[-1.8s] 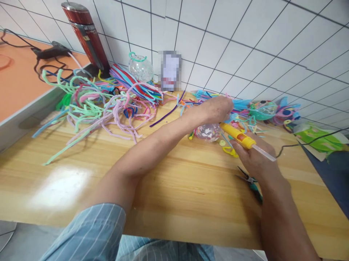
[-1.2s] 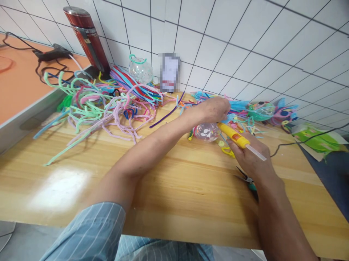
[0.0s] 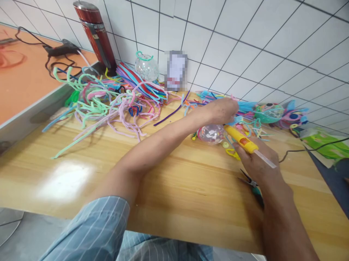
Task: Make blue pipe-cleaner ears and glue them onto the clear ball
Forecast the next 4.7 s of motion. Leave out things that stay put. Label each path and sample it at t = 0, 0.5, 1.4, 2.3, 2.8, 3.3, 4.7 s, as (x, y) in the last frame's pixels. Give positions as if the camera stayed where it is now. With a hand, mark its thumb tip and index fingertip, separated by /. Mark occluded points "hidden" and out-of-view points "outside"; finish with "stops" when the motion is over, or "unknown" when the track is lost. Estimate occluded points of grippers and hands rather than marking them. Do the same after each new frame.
yellow hot glue gun: (242, 139) (240, 143) (245, 143) (239, 144) (240, 143) (237, 143) (248, 142)
left hand: (228, 116)/(227, 121) (227, 118)/(228, 122) (225, 120)/(218, 120) (224, 120)/(217, 123) (224, 120)/(216, 122) stops
right hand: (236, 144)/(239, 145) (235, 147)/(237, 147) (241, 147)/(239, 149) (236, 148)/(238, 152) (235, 148)/(237, 152) (232, 147)/(236, 151) (239, 146)/(237, 147)

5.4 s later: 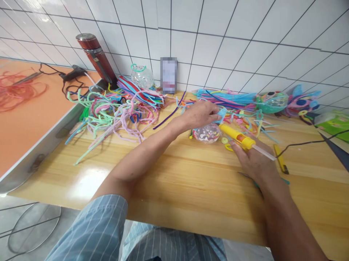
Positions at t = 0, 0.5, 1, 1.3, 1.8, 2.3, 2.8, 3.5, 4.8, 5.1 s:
yellow hot glue gun: (238, 137) (240, 137) (238, 137) (238, 137) (238, 137) (238, 137) (236, 137) (234, 137) (245, 128) (267, 124)
left hand: (218, 117)/(207, 118) (217, 116)/(207, 117) (218, 116)/(207, 117) (216, 116)/(207, 119) (216, 115)/(208, 119) (217, 115)/(210, 119) (218, 114)/(210, 119) (218, 116)/(210, 121) (215, 124)/(217, 121) (213, 129)/(217, 114)
right hand: (231, 142)/(234, 143) (233, 142)/(236, 143) (231, 142)/(234, 143) (232, 142)/(234, 139) (231, 142)/(235, 143) (231, 142)/(233, 141) (230, 142)/(234, 144) (228, 142)/(233, 145) (239, 136)/(241, 131) (253, 131)/(255, 132)

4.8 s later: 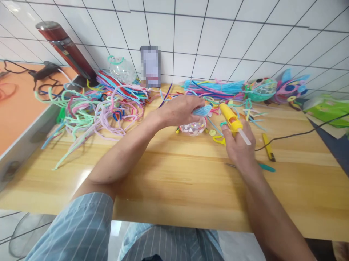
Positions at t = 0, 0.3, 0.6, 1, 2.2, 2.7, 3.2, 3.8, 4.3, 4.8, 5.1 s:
yellow hot glue gun: (231, 118) (254, 113) (299, 120) hidden (296, 137) (296, 137) (277, 130) (248, 120) (247, 121) (237, 138) (241, 142)
clear ball decorated with lilac and blue pipe cleaners: (193, 125) (192, 125) (192, 124) (192, 124) (194, 126) (191, 124) (194, 126) (192, 124) (198, 127) (198, 125) (200, 125)
left hand: (199, 117)/(202, 113) (197, 122)/(202, 106) (198, 122)/(198, 111) (198, 122)/(202, 106) (199, 125)/(206, 109) (198, 123)/(204, 111) (202, 114)/(204, 114) (195, 113)/(195, 115) (191, 126)/(198, 128) (187, 141)/(196, 135) (188, 142)/(197, 134)
right hand: (225, 127)/(227, 122) (240, 121)/(242, 121) (283, 124)/(283, 124) unknown

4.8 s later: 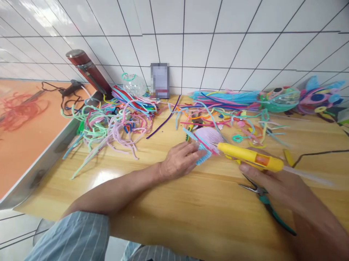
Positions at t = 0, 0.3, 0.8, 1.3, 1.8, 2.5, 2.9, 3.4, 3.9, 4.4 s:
yellow hot glue gun: (251, 158) (257, 163) (249, 165) (243, 149) (246, 175) (248, 178) (248, 178) (271, 204) (249, 205) (250, 207)
clear ball decorated with lilac and blue pipe cleaners: (207, 141) (209, 141) (205, 137) (205, 141) (206, 158) (210, 159) (211, 158) (212, 158) (214, 161) (215, 161)
left hand: (194, 157)/(205, 152) (196, 159)/(205, 151) (197, 135)/(189, 146) (201, 142)/(193, 141) (203, 158)/(194, 150) (211, 166)/(196, 152) (210, 165)/(201, 146) (211, 168)/(202, 150) (214, 171)/(206, 147) (214, 171)/(206, 152)
right hand: (238, 162)/(240, 164) (240, 165)/(240, 159) (234, 166)/(233, 159) (227, 154)/(224, 146) (230, 181)/(225, 177) (230, 180)/(227, 169) (231, 180)/(227, 171) (248, 201)/(245, 186) (241, 206)/(240, 196) (239, 207)/(238, 197)

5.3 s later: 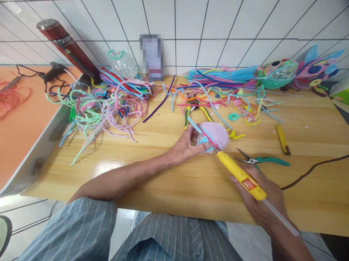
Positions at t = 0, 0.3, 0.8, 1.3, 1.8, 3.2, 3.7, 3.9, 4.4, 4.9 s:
yellow hot glue gun: (242, 175) (243, 177) (239, 174) (239, 176) (238, 175) (261, 179) (251, 158) (252, 167) (242, 178) (242, 178)
left hand: (211, 145)/(202, 129) (211, 145)/(202, 128) (211, 145)/(202, 130) (211, 146)/(203, 130) (211, 146)/(203, 131) (214, 151)/(207, 130) (213, 154)/(206, 128) (213, 155)/(207, 126) stops
right hand: (234, 175)/(233, 171) (235, 177)/(234, 173) (233, 174)/(231, 166) (232, 175)/(232, 169) (233, 174)/(231, 169) (238, 173)/(238, 164) (232, 161)/(229, 158) (235, 168)/(234, 160) (233, 179)/(233, 173) (232, 180)/(232, 174)

